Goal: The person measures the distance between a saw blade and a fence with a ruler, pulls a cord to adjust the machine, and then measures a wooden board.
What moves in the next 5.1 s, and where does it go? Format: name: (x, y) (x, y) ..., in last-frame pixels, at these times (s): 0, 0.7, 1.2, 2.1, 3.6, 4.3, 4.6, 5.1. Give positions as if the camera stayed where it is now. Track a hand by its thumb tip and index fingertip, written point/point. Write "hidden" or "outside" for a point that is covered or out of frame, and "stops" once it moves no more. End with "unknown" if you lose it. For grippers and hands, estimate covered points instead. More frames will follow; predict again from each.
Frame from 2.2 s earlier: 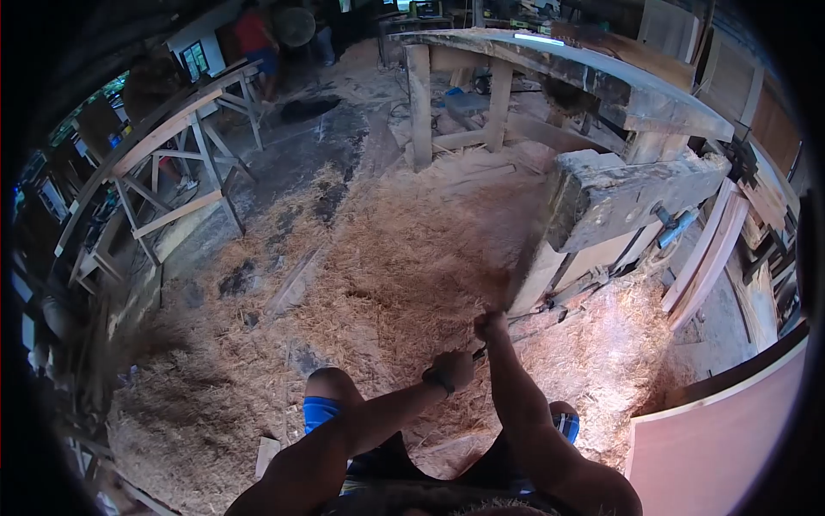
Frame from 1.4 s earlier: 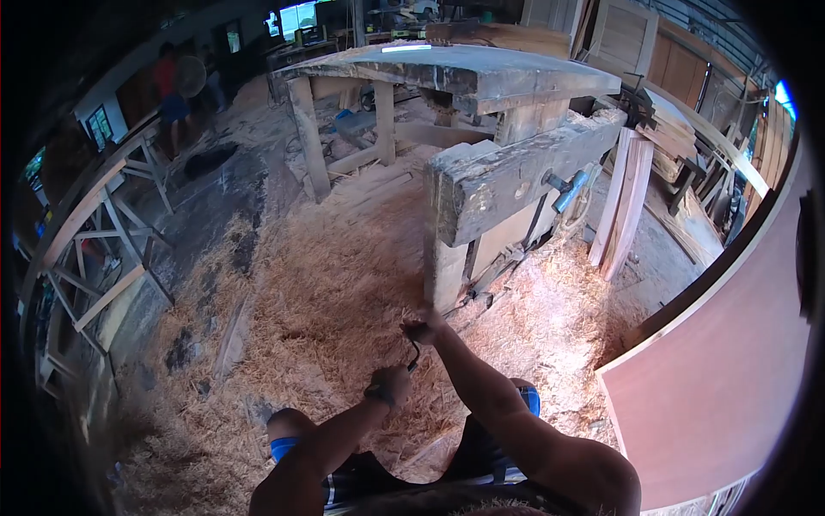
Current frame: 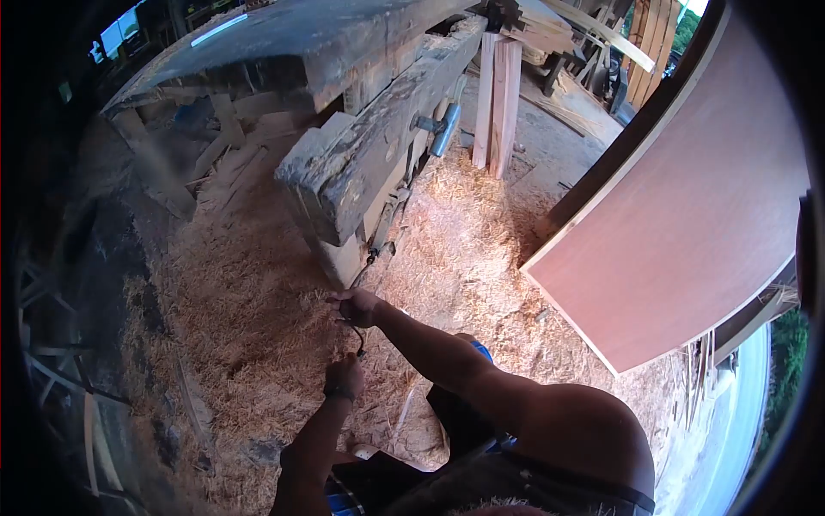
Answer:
try square with yellow handle: (219, 30) (219, 30) (219, 30) (259, 3) (125, 121) (100, 166) (104, 150) (120, 158)
wide pale wooden board: (541, 15) (541, 15) (541, 15) (533, 8) outside outside outside outside
bent metal crank handle: (358, 338) (298, 311) hidden hidden hidden hidden hidden hidden
left hand: (357, 366)/(348, 361) (205, 333)/(201, 328) (230, 19)/(216, 16) (270, 11)/(258, 15) (175, 107)/(142, 150) (152, 147)/(125, 206) (146, 141)/(114, 197) (155, 148)/(131, 199)
right hand: (333, 296)/(330, 302) (602, 428)/(604, 432) (586, 126)/(587, 132) (518, 13)/(512, 14) outside outside outside outside

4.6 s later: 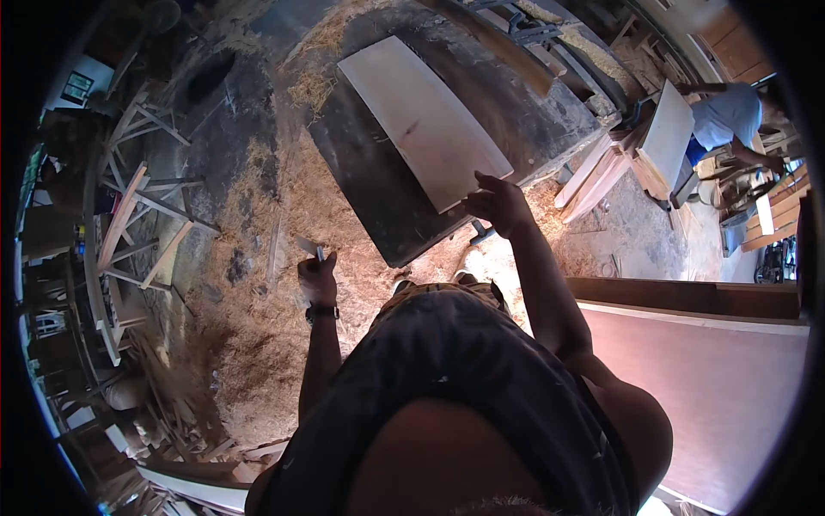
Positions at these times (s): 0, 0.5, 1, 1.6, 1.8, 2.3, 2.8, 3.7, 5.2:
try square with yellow handle: (313, 249) (320, 252) (307, 271) (394, 226) (492, 212) (623, 164) (589, 91) (660, 136) (660, 134)
wide pale wooden board: (423, 120) (418, 110) (413, 99) (420, 106) stops
left hand: (333, 254)/(318, 263) (336, 254)/(325, 263) (321, 268)/(313, 277) (402, 268)/(395, 250) (466, 282)/(470, 250) (471, 222)/(458, 184) (486, 206)/(469, 178) (485, 204)/(468, 177) (473, 216)/(462, 187)
right hand: (479, 174)/(467, 180) (395, 175)/(399, 140) (396, 151)/(396, 125) (438, 237)/(433, 224) (493, 236)/(479, 226) (628, 172)/(623, 167) (594, 95)/(592, 88) (633, 134)/(635, 136) (486, 245)/(484, 242)

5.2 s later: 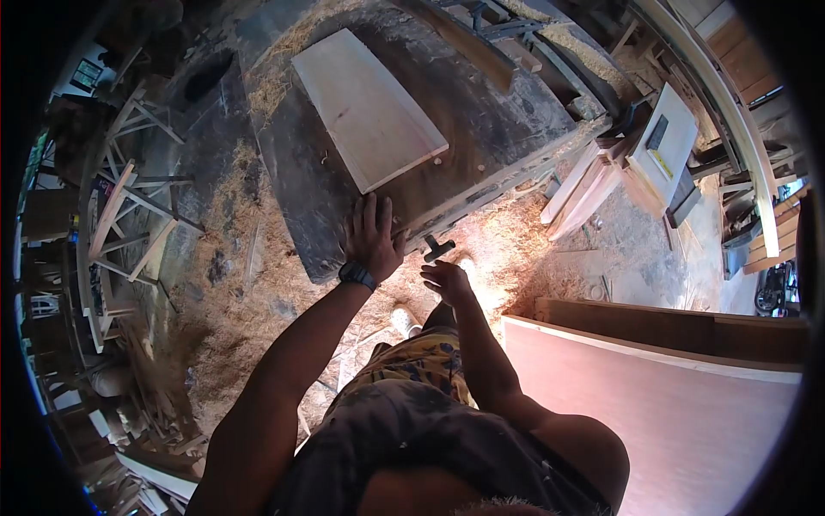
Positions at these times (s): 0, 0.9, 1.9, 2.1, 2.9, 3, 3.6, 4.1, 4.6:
try square with yellow handle: (655, 142) (655, 142) (655, 142) (655, 142) (655, 142) (655, 142) (655, 142) (654, 151) (612, 149)
wide pale wooden board: (367, 110) (367, 110) (367, 110) (367, 110) (361, 105) (359, 107) (346, 125) (340, 133) (349, 146)
left hand: (403, 232)/(388, 198) (400, 234)/(385, 198) (401, 233)/(384, 198) (400, 232)/(382, 199) (439, 145)/(422, 116) (442, 126)/(422, 101) (429, 167)/(409, 143) (421, 172)/(402, 139) (388, 140)/(375, 109)
right hand: (438, 264)/(439, 260) (432, 241)/(431, 244) (436, 239)/(434, 246) (436, 232)/(431, 243) (433, 234)/(432, 245) (426, 240)/(426, 249) (624, 177)/(625, 175) (648, 170)/(656, 166) (591, 172)/(598, 164)

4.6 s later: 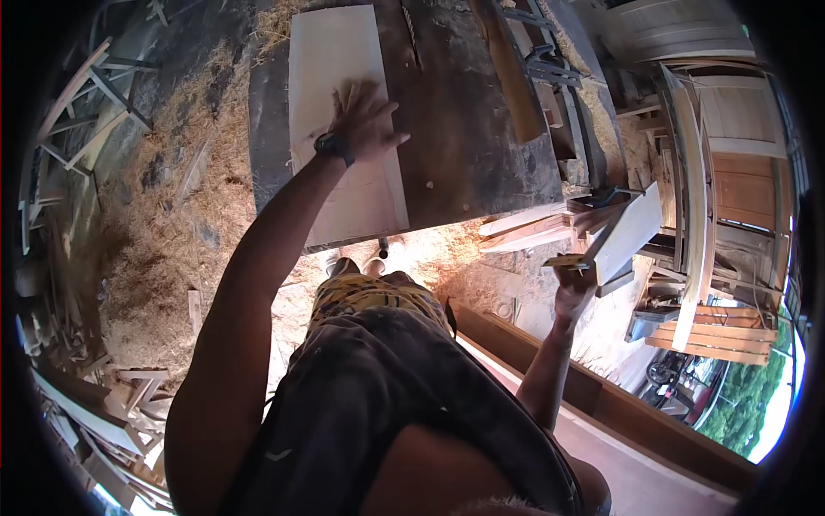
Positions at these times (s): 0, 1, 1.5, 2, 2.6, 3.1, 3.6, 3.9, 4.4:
try square with yellow handle: (586, 254) (461, 249) (423, 165) (450, 157) (446, 180) (429, 176) (354, 0) (414, 24) (431, 35)
wide pale wooden board: (346, 123) (306, 163) (305, 168) (300, 189) (337, 203) stops
left hand: (393, 142)/(393, 104) (335, 140)/(316, 98) (273, 142)/(271, 141) (267, 197)/(244, 218) (406, 149)/(422, 159) (423, 140)/(446, 160) (355, 14)/(339, 6) (394, 30)/(393, 15) (407, 38)/(414, 27)
right hand: (560, 264)/(568, 260) (438, 297)/(444, 277) (427, 221)/(418, 193) (463, 210)/(452, 178) (446, 201)/(442, 176) (438, 206)/(446, 165) (478, 174)/(491, 154) (482, 171)/(491, 156) (487, 173)/(490, 162)

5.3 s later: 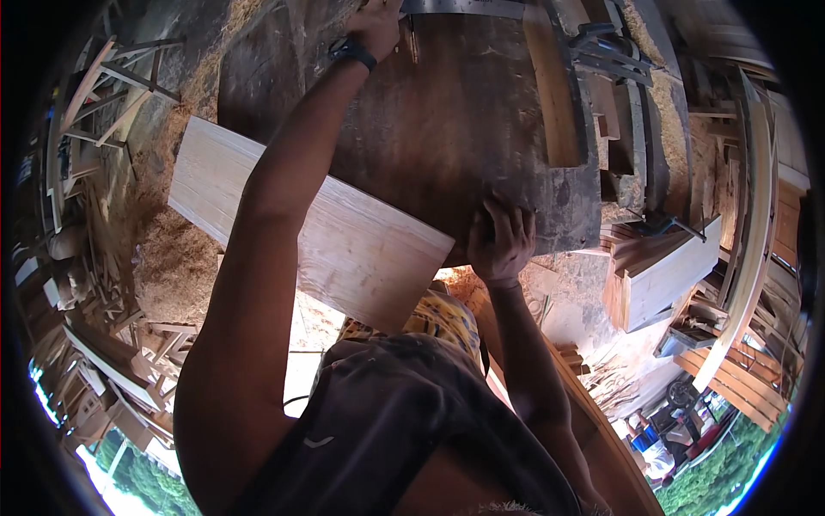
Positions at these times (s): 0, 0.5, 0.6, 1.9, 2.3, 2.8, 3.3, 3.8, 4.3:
try square with yellow handle: (438, 6) (437, 5) (437, 7) (436, 8) (438, 8) (434, 7) (430, 8) (438, 8) outside
long brown wooden saw fence: (557, 84) (557, 84) (557, 84) (557, 84) (554, 81) (543, 79) (545, 69) (552, 65) (548, 55)
left hand: outside (397, 10)/outside (395, 17)/outside (402, 5)/outside (397, 19)/outside (397, 14)/outside (402, 4)/outside (404, 18)/outside outside
right hand: (486, 214)/(490, 199) (486, 214)/(489, 198) (487, 213)/(490, 198) (608, 59)/(611, 53) (586, 23)/(583, 21) (561, 33)/(554, 9) (496, 121)/(508, 136) (565, 21)/(573, 16) outside

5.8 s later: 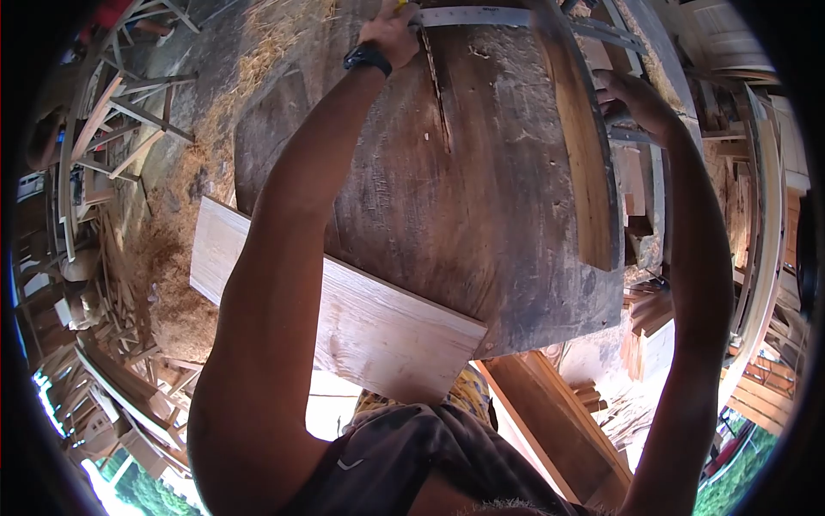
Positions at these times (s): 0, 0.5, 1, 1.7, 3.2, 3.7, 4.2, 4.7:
right hand: (603, 80)/(594, 78) (632, 108)/(634, 84) (622, 123)/(624, 113) outside unknown

